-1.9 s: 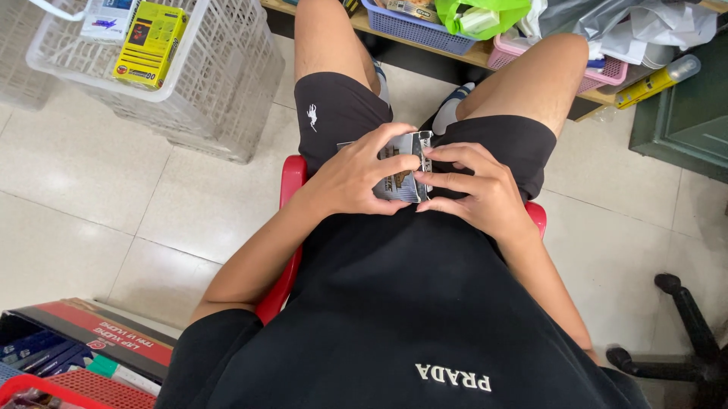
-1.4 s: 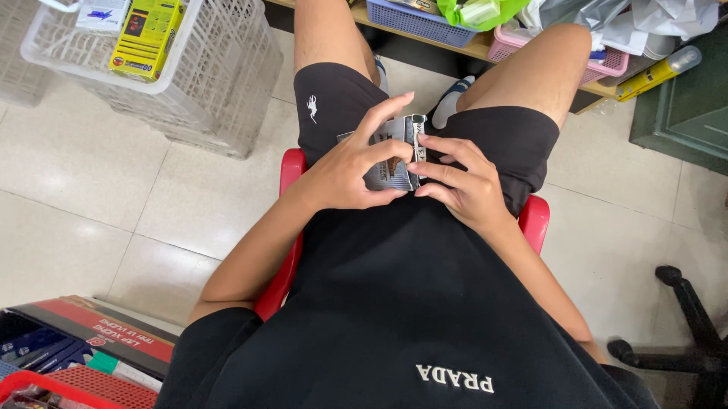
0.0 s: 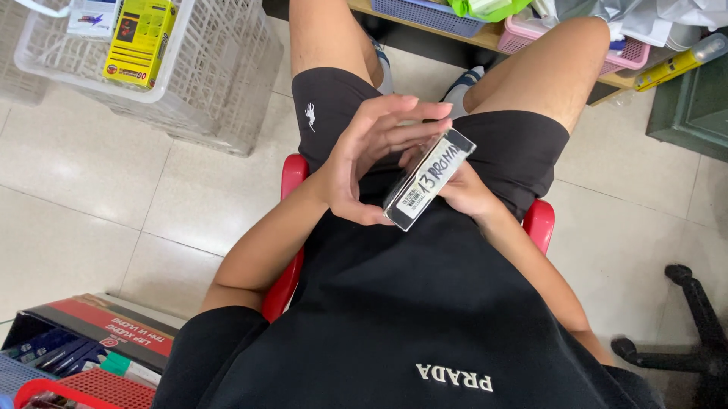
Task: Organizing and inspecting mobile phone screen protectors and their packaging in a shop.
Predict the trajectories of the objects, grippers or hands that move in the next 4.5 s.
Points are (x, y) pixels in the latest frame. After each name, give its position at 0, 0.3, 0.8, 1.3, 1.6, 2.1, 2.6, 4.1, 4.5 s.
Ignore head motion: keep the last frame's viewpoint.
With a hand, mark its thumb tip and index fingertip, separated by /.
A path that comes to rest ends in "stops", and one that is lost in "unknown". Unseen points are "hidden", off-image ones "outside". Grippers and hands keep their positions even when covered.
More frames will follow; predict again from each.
silver anti-static screen protector box: (428, 180) (421, 156) (436, 133) (436, 46) outside outside outside hidden hidden
left hand: (392, 221)/(404, 98) (392, 176)/(384, 112) (367, 124)/(406, 101) (411, 91)/(416, 65) (400, 24)/outside outside outside outside outside
right hand: (419, 184)/(409, 155) (433, 162)/(443, 137) (442, 142)/(454, 116) (470, 86)/(446, 71) (436, 17)/(436, 3) outside outside outside outside

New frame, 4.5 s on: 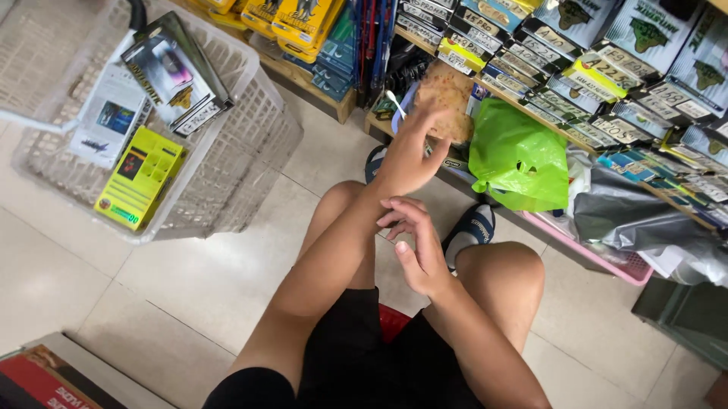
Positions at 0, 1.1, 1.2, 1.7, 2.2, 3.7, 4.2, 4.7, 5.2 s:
yellow screen protector box: (140, 178) (140, 178) (153, 174) (185, 355) outside (434, 399) outside outside (364, 334)
left hand: (444, 138)/(445, 109) (179, 211)/(105, 178) (171, 214)/(96, 182) (203, 398)/(153, 303) outside outside outside outside outside/(319, 361)
right hand: (396, 242)/(394, 204) (272, 364)/(254, 329) (275, 362)/(259, 326) (329, 356)/(327, 313) outside outside outside outside outside

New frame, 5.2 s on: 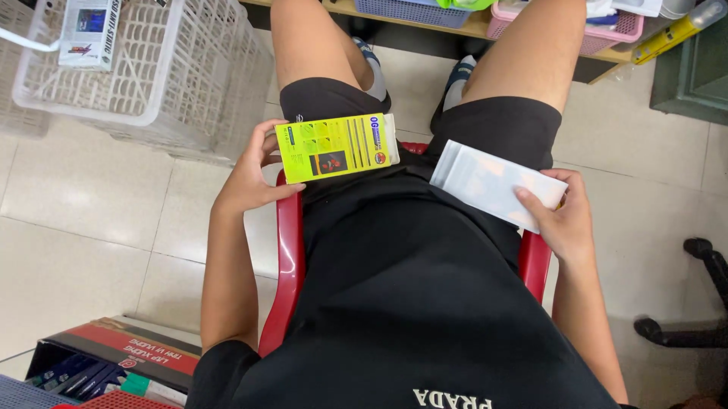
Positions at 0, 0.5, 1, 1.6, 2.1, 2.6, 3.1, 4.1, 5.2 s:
stack of white-sleeved screen protectors: (498, 186) (492, 198) (470, 237) stops
white paper sleeve: hidden (532, 189) (508, 175) (432, 214) (380, 195) (382, 238) (364, 243) (376, 206) (383, 195)
yellow tiger-print screen protector: hidden hidden hidden hidden (519, 149) (435, 216) (399, 232) (395, 184) (488, 188)
left hand: (304, 187)/(286, 120) (299, 149)/(267, 87) (371, 162)/(374, 126) (432, 246)/(473, 200) (407, 216)/(435, 199) (396, 246)/(446, 212) (369, 252)/(428, 197) (364, 167)/(408, 173) (388, 202)/(380, 189)
right hand: (521, 189)/(545, 175) (570, 184)/(585, 174) (584, 149)/(606, 132) (468, 205)/(471, 194) (652, 113)/(629, 124) (493, 143)/(487, 143) (454, 198)/(448, 151) (411, 246)/(370, 192) (564, 196)/(599, 178)

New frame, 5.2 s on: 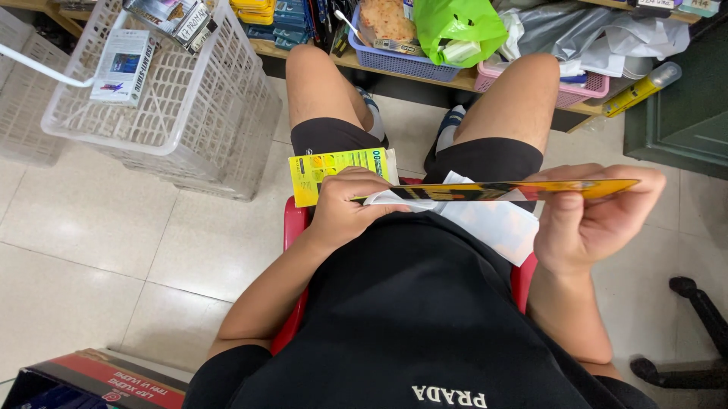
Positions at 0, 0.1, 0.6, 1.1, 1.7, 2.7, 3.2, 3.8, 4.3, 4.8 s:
yellow screen protector box: (340, 173) (340, 173) (340, 173) (340, 173) (341, 176) (346, 170) (358, 178) (365, 181) (338, 186) (355, 227)
white paper sleeve: (400, 201) (403, 198) (401, 199) (438, 184) (479, 147) (457, 164) (468, 161) hidden hidden hidden
yellow tiger-print screen protector: (500, 191) (484, 191) (472, 165) (447, 183) (483, 147) (461, 164) (472, 162) hidden hidden hidden
white paper sleeve: hidden hidden hidden hidden hidden hidden hidden hidden (493, 200) (501, 144)
left hand: (405, 208)/(398, 196) (405, 210)/(395, 197) (404, 198)/(400, 188) (425, 173)/(425, 163) (379, 198)/(387, 152) (391, 193)/(398, 136) (403, 203)/(413, 141) (404, 212)/(397, 126) (393, 190)/(394, 143) (462, 237)/(452, 132)
right hand: (570, 194)/(599, 182) (545, 194)/(578, 185) (502, 169)/(533, 143) (455, 192)/(470, 139) (530, 155)/(552, 150) (492, 172)/(513, 162) (505, 169)/(527, 157) (458, 201)/(472, 168) (485, 165)/(487, 153) (585, 123)/(583, 92)

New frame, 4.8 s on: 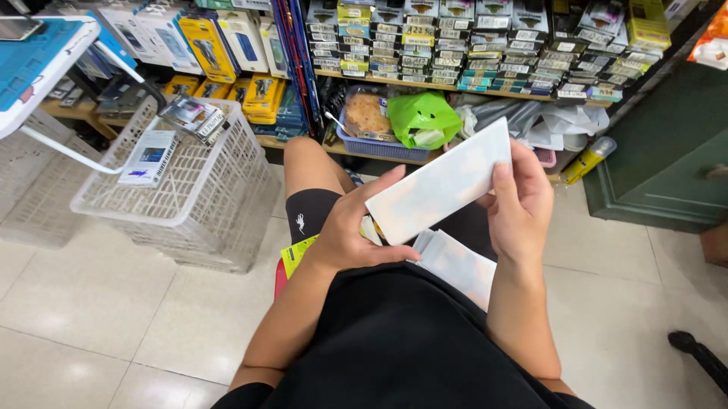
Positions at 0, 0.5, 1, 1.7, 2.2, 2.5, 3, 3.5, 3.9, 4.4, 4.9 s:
white paper sleeve: (440, 182) (454, 176) (440, 177) (457, 167) (449, 190) (380, 235) (379, 240) (402, 247) (400, 253) (376, 239) (373, 242)
yellow tiger-print screen protector: (437, 184) (448, 177) (435, 179) (402, 176) (342, 210) (373, 218) (379, 214) (407, 220) (404, 226) (375, 205) (381, 216)
left hand: (418, 258)/(397, 172) (375, 212)/(371, 207) (360, 206)/(354, 206) (337, 190)/(334, 187) (304, 163)/(307, 158) (364, 182)/(362, 175) (362, 217)/(400, 209) (374, 215)/(421, 225) (371, 226)/(418, 226) (348, 204)/(388, 199) (355, 206)/(390, 203)
right hand: (503, 164)/(499, 142) (522, 169)/(519, 176) (506, 173)/(506, 174) (512, 164)/(513, 163) (493, 161)/(500, 160) (401, 204)/(402, 185) (392, 203)/(402, 169) (422, 213)/(440, 174) (419, 219)/(437, 176) (369, 287)/(354, 256) (400, 221)/(369, 200)

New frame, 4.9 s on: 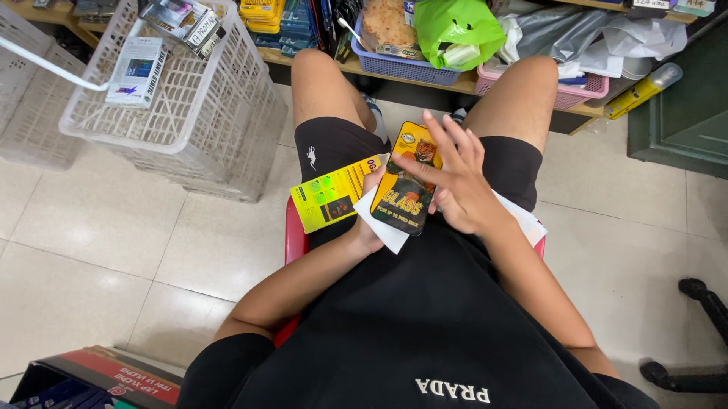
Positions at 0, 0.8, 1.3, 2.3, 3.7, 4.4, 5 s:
white paper sleeve: (398, 204) (423, 186) (382, 185) (360, 159) (398, 194) (400, 194) (402, 206)
yellow tiger-print screen protector: (411, 178) (552, 152) (493, 189) (453, 229) (489, 206) (530, 169) (481, 151)
left hand: (380, 162)/(421, 161) (414, 195)/(422, 190) (382, 178)/(387, 174) (339, 158)/(332, 142) (400, 196)/(400, 184) (409, 208)/(401, 181) (404, 199)/(403, 176)
right hand: (438, 190)/(399, 160) (611, 133)/(621, 117) (527, 174)/(533, 160) (479, 213)/(475, 213) (506, 199)/(510, 192) (594, 167)/(613, 144) (516, 149)/(564, 111)

